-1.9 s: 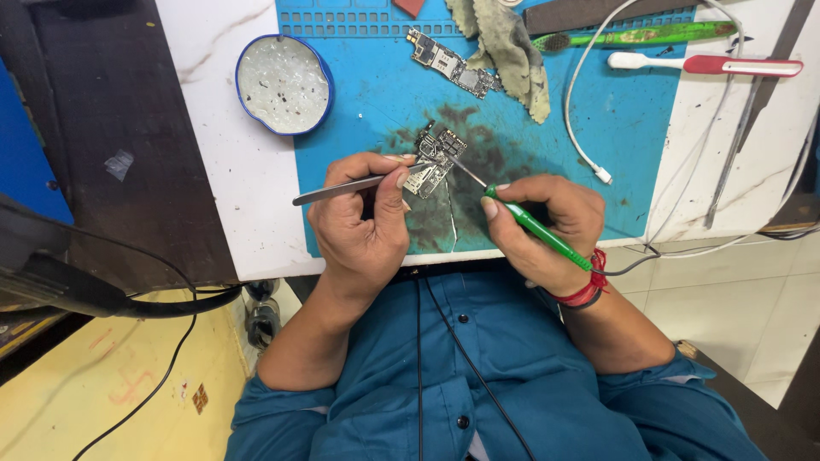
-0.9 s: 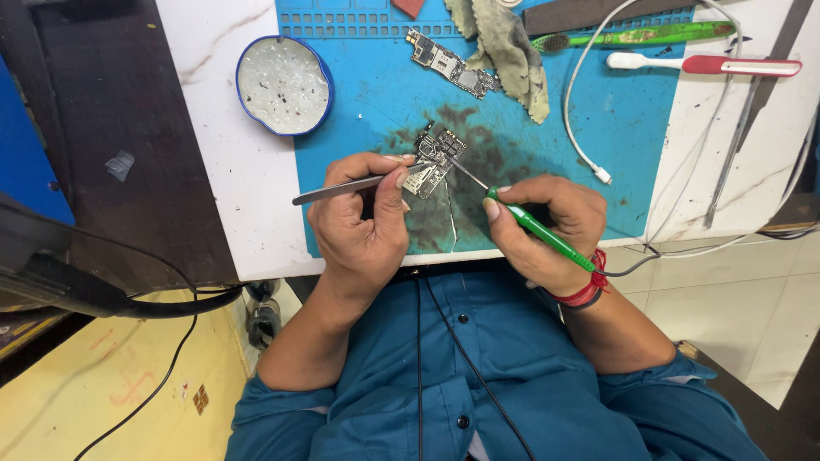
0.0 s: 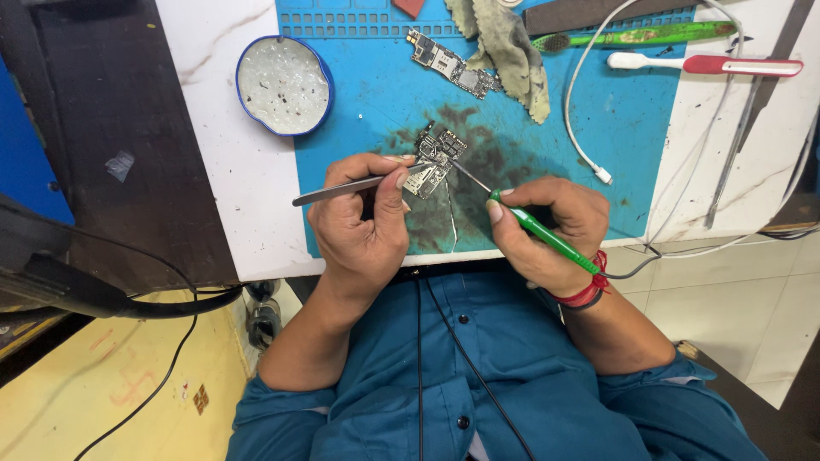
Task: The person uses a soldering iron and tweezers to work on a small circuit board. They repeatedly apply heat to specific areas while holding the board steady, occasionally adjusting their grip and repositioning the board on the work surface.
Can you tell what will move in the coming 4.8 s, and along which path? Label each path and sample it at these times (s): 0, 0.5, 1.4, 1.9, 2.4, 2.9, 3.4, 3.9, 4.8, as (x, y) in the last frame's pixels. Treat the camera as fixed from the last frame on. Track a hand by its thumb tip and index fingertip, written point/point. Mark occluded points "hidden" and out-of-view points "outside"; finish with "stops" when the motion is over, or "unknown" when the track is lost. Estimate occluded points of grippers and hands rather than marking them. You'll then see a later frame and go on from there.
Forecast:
green soldering iron: (533, 225) (534, 225) (528, 227) (512, 223) (527, 213) (524, 211) (517, 224) (528, 208) (534, 212)
metal tweezers: (361, 184) (361, 185) (356, 221) (375, 175) (361, 170) stops
small dark circuit board with silver shield: (434, 161) (434, 161) (467, 193) (471, 194) (477, 186) (475, 192) (468, 203) (471, 194) (464, 205)
left hand: (402, 171)/(389, 162) (402, 171)/(390, 162) (390, 236)/(383, 217) (394, 213)/(373, 196) outside outside outside/(637, 447) outside (496, 298)/(491, 276)
right hand: (499, 203)/(511, 197) (501, 201)/(514, 198) (480, 221)/(502, 175) (467, 227)/(489, 177) (474, 219)/(502, 173) (470, 221)/(497, 177) (468, 229)/(491, 185) (477, 225)/(500, 174) (514, 228)/(534, 158)

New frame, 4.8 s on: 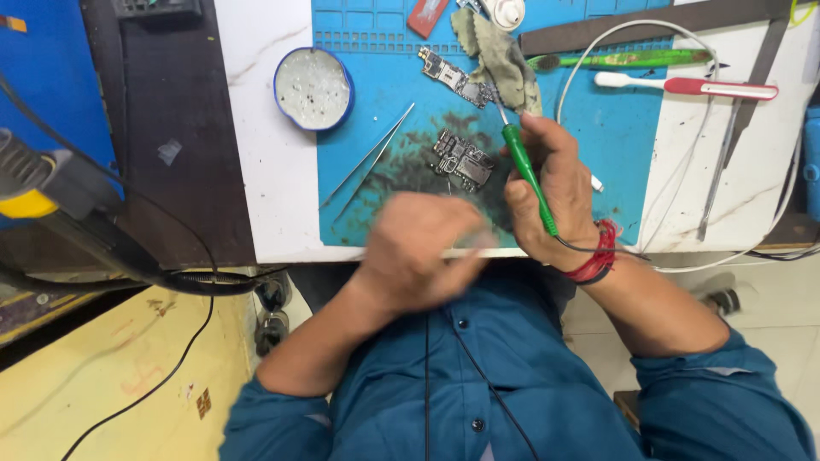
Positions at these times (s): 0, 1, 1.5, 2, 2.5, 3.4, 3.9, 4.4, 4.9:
green soldering iron: (525, 166) (537, 181) stops
small dark circuit board with silver shield: (463, 160) (461, 140) stops
left hand: (490, 247)/(485, 220) (465, 179)/(458, 142) stops
right hand: (507, 180)/(526, 118) (504, 167)/(518, 159) (507, 165)/(520, 158) (509, 165)/(522, 157) (507, 164)/(520, 156) (504, 163)/(516, 156) stops

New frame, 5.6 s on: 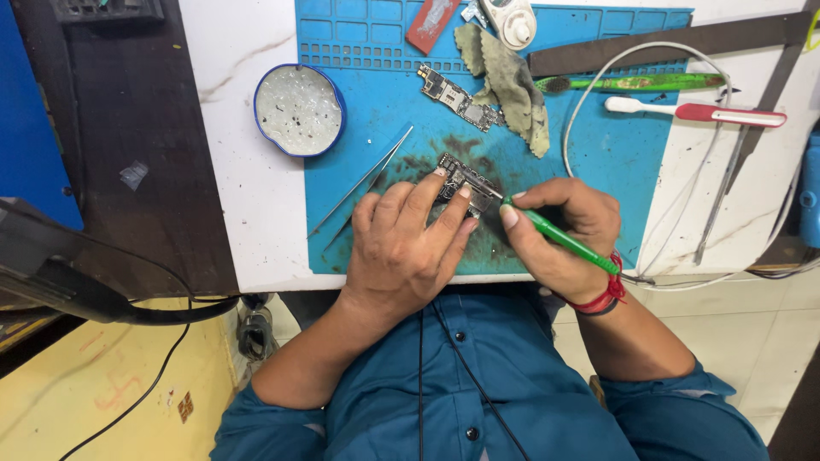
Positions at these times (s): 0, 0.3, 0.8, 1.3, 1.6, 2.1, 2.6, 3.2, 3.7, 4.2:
green soldering iron: (543, 225) (551, 226) (514, 226) (515, 226) (550, 214) (536, 231) stops
metal tweezers: (364, 177) (388, 158) (357, 169) (345, 187) (363, 188) stops
left hand: (468, 225)/(462, 189) (421, 207)/(394, 174) (346, 193)/(338, 183) (371, 196)/(358, 176) (394, 186)/(379, 176) stops
right hand: (513, 208)/(524, 201) (510, 203)/(514, 181) (470, 229)/(489, 177) (471, 229)/(492, 179) (520, 209)/(534, 169) (495, 209)/(507, 200) (495, 211)/(505, 203) stops

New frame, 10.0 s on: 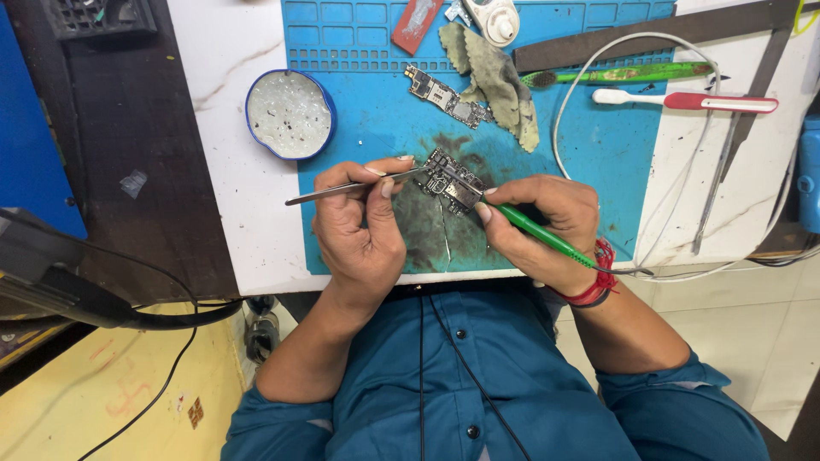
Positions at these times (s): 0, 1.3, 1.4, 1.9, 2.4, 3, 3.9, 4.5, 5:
green soldering iron: (524, 223) (523, 223) (524, 223) (534, 218) (509, 219) (498, 230) (504, 206) (534, 205) (544, 221)
metal tweezers: (356, 186) (357, 184) (358, 185) (356, 182) (354, 186) (357, 188) (344, 251) (376, 193) (378, 194)
left hand: (383, 180)/(371, 170) (386, 179)/(374, 169) (386, 179)/(374, 169) (385, 178)/(372, 168) (387, 184)/(370, 167) (391, 185)/(372, 169) (378, 230)/(369, 212) (407, 184)/(403, 172) (411, 184)/(407, 171)
right hand: (487, 208)/(495, 198) (484, 210)/(494, 199) (484, 210)/(493, 198) (491, 199)/(493, 182) (477, 204)/(482, 171) (463, 216)/(470, 177) (452, 213)/(486, 148) (515, 194)/(525, 166) (508, 201)/(524, 189)

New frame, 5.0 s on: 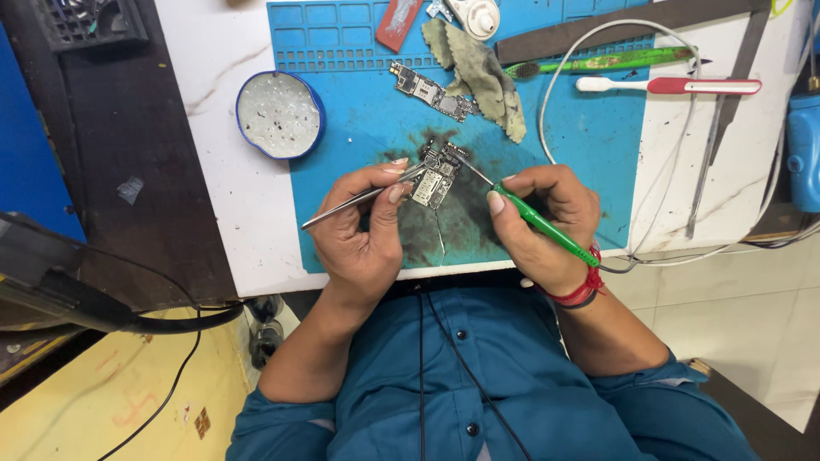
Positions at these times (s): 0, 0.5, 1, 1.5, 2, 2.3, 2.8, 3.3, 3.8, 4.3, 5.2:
green soldering iron: (532, 216) (525, 223) (519, 221) (518, 220) (516, 221) (516, 222) (516, 221) (510, 226) stops
right hand: (495, 197)/(510, 185) (486, 201)/(498, 194) (481, 199)/(494, 191) (482, 200)/(495, 192) (480, 201)/(493, 194) (479, 201)/(492, 194) (480, 201)/(493, 193) (476, 205)/(489, 200) stops

